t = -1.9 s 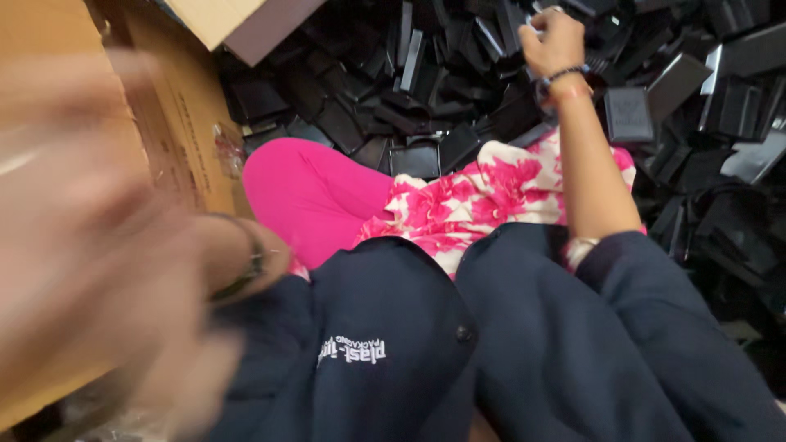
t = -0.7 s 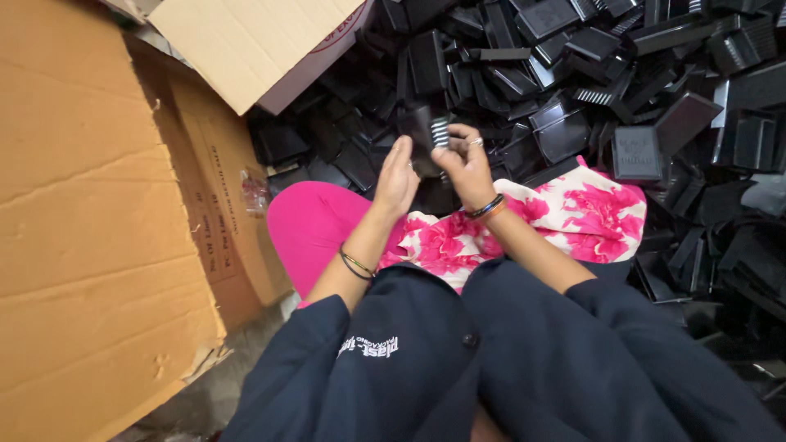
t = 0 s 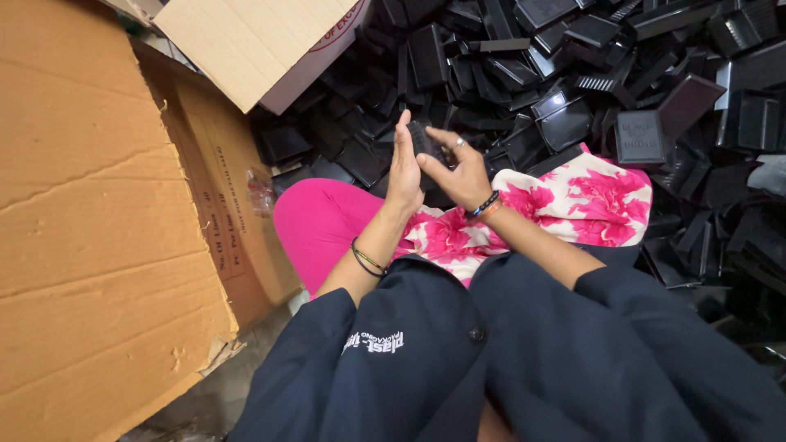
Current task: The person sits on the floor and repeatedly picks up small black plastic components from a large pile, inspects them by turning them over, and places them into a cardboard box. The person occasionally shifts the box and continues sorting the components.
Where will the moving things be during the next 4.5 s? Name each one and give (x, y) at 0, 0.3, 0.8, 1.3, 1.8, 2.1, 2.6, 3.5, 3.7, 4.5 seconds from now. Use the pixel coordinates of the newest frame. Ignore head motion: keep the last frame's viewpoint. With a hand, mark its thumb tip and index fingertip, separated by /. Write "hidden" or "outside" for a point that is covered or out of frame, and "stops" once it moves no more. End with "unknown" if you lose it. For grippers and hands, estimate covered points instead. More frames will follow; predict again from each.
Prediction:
black ribbed plastic case half: (425, 142) (419, 156) outside hidden hidden hidden hidden hidden hidden hidden
black plastic case lid: (413, 142) (408, 158) outside hidden hidden hidden hidden hidden hidden hidden
black ribbed plastic case half: hidden hidden hidden (485, 86) (476, 176) (478, 173) (432, 130) hidden hidden hidden
black plastic case lid: hidden hidden hidden hidden hidden (395, 32) (404, 139) hidden hidden hidden
black ribbed plastic case half: hidden hidden hidden hidden hidden (507, 112) (507, 112) (507, 112) (495, 109) (529, 132)
left hand: (398, 131)/(411, 112) (384, 126)/(418, 133) outside (422, 78)/(414, 73) (405, 43)/(398, 18) (408, 44)/(378, 5) (369, 111)/(404, 92) unknown
right hand: (422, 162)/(429, 132) (421, 189)/(427, 144) (470, 101)/(480, 77) (484, 107)/(498, 92) (478, 204)/(488, 180) (482, 199)/(488, 168) (434, 164)/(441, 131) (475, 113)/(488, 74) (485, 117)/(485, 82) (516, 160)/(543, 126)

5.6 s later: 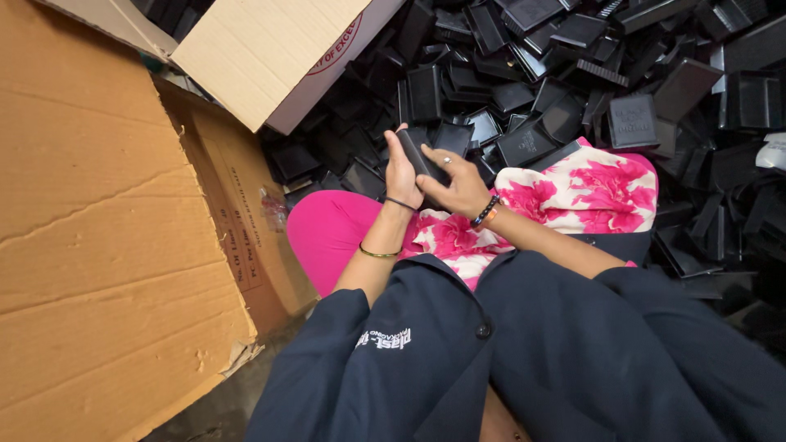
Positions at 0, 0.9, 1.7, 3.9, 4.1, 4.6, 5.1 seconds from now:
black plastic case lid: (410, 155) outside hidden hidden hidden hidden hidden
black plastic case half: hidden (488, 74) (554, 137) hidden hidden hidden hidden
shallow black plastic case lid: hidden hidden (472, 177) (472, 177) (472, 177) (474, 172) (428, 151)
black ribbed plastic case half: hidden hidden hidden hidden hidden (595, 158) (495, 133)
left hand: (385, 134)/(412, 131) outside (465, 70)/(468, 12) (304, 3)/outside (454, 149)/(452, 139) (489, 179)/(461, 158) (436, 174)/(421, 119)
right hand: (422, 184)/(427, 146) (469, 82)/(463, 74) (552, 144)/(553, 135) (585, 65)/(597, 35) (590, 75)/(594, 59) (597, 181)/(601, 152) (487, 154)/(499, 120)

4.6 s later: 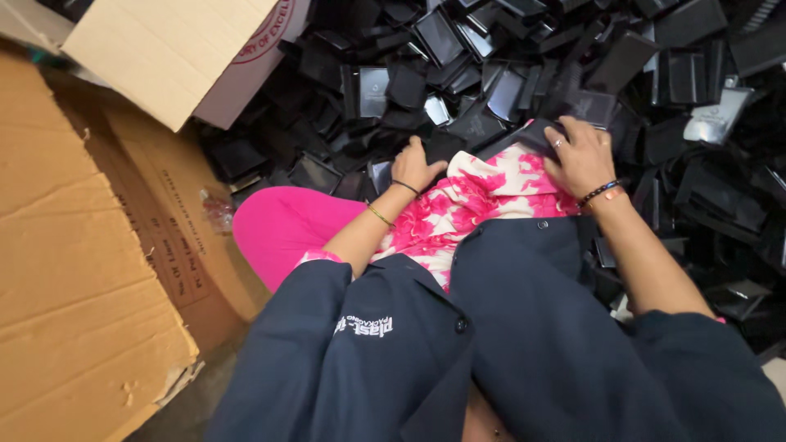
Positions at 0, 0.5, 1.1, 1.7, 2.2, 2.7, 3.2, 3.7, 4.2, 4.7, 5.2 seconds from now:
shallow black plastic case lid: (430, 157) (379, 139) (367, 138) (368, 153) (383, 165) hidden hidden hidden hidden hidden hidden
black ribbed plastic case half: (544, 138) (445, 118) (381, 130) (379, 149) (388, 154) hidden hidden hidden hidden hidden hidden
black plastic case half: hidden hidden hidden hidden hidden (569, 99) (551, 76) (443, 89) (364, 121) hidden hidden
shallow black plastic case lid: hidden hidden hidden hidden hidden hidden (480, 84) (418, 83) (301, 164) (333, 176) (380, 126)
black ribbed plastic case half: hidden hidden hidden hidden hidden hidden hidden hidden hidden (362, 125) (392, 119)
left hand: (446, 163)/(417, 143) (390, 162)/(370, 106) (353, 130)/(361, 110) (347, 130)/(369, 125) (377, 142)/(371, 143) (301, 18)/(277, 18) (491, 142)/(482, 71) (434, 139)/(419, 105) (274, 142)/(279, 124) (321, 131)/(331, 132) (383, 103)/(388, 113)
right hand: (547, 160)/(549, 132) (438, 140)/(448, 105) (384, 150)/(385, 120) (383, 179)/(387, 141) (397, 173)/(395, 155) (560, 103)/(576, 84) (535, 104)/(560, 41) (452, 110)/(442, 60) (392, 116)/(377, 67) (362, 130)/(369, 128) (395, 143)/(398, 107)

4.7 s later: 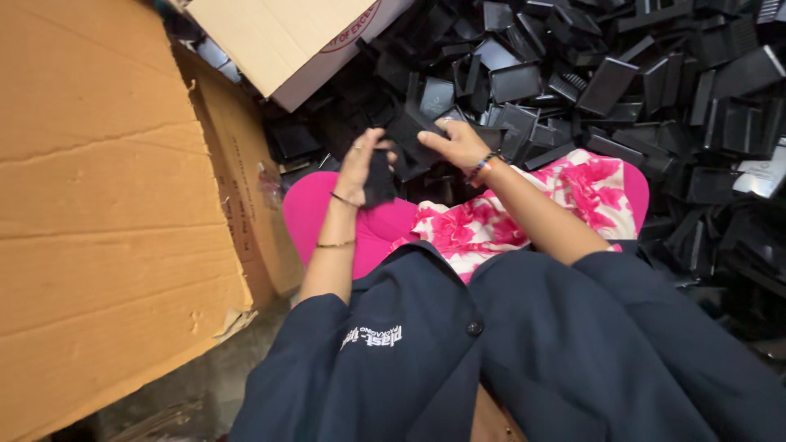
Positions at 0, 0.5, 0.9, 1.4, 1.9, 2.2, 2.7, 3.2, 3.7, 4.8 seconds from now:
shallow black plastic case lid: (378, 176) (433, 136) (420, 146) (440, 147) hidden hidden hidden hidden hidden hidden
black ribbed plastic case half: (415, 133) (446, 131) (433, 144) (443, 140) hidden hidden hidden hidden hidden hidden
shallow black plastic case lid: hidden hidden hidden hidden (469, 148) (471, 130) (406, 135) (443, 164) (442, 140) (422, 171)
black ribbed plastic case half: hidden hidden hidden hidden hidden hidden (554, 36) (483, 101) (464, 133) (451, 136)
left hand: (376, 132)/(384, 134) (441, 114)/(442, 125) (391, 106)/(426, 110) (438, 120)/(426, 129) outside (452, 126)/(427, 97) (395, 106)/(398, 91) (428, 106)/(466, 129) (452, 143)/(450, 116) (428, 139)/(435, 128)
right hand: (415, 137)/(420, 136) (445, 154)/(452, 121) (436, 164)/(438, 135) (448, 167)/(450, 155) (481, 131)/(487, 105) (479, 122)/(482, 118) (534, 49)/(559, 7) (481, 115)/(480, 81) (466, 159)/(479, 131) (455, 158)/(461, 140)

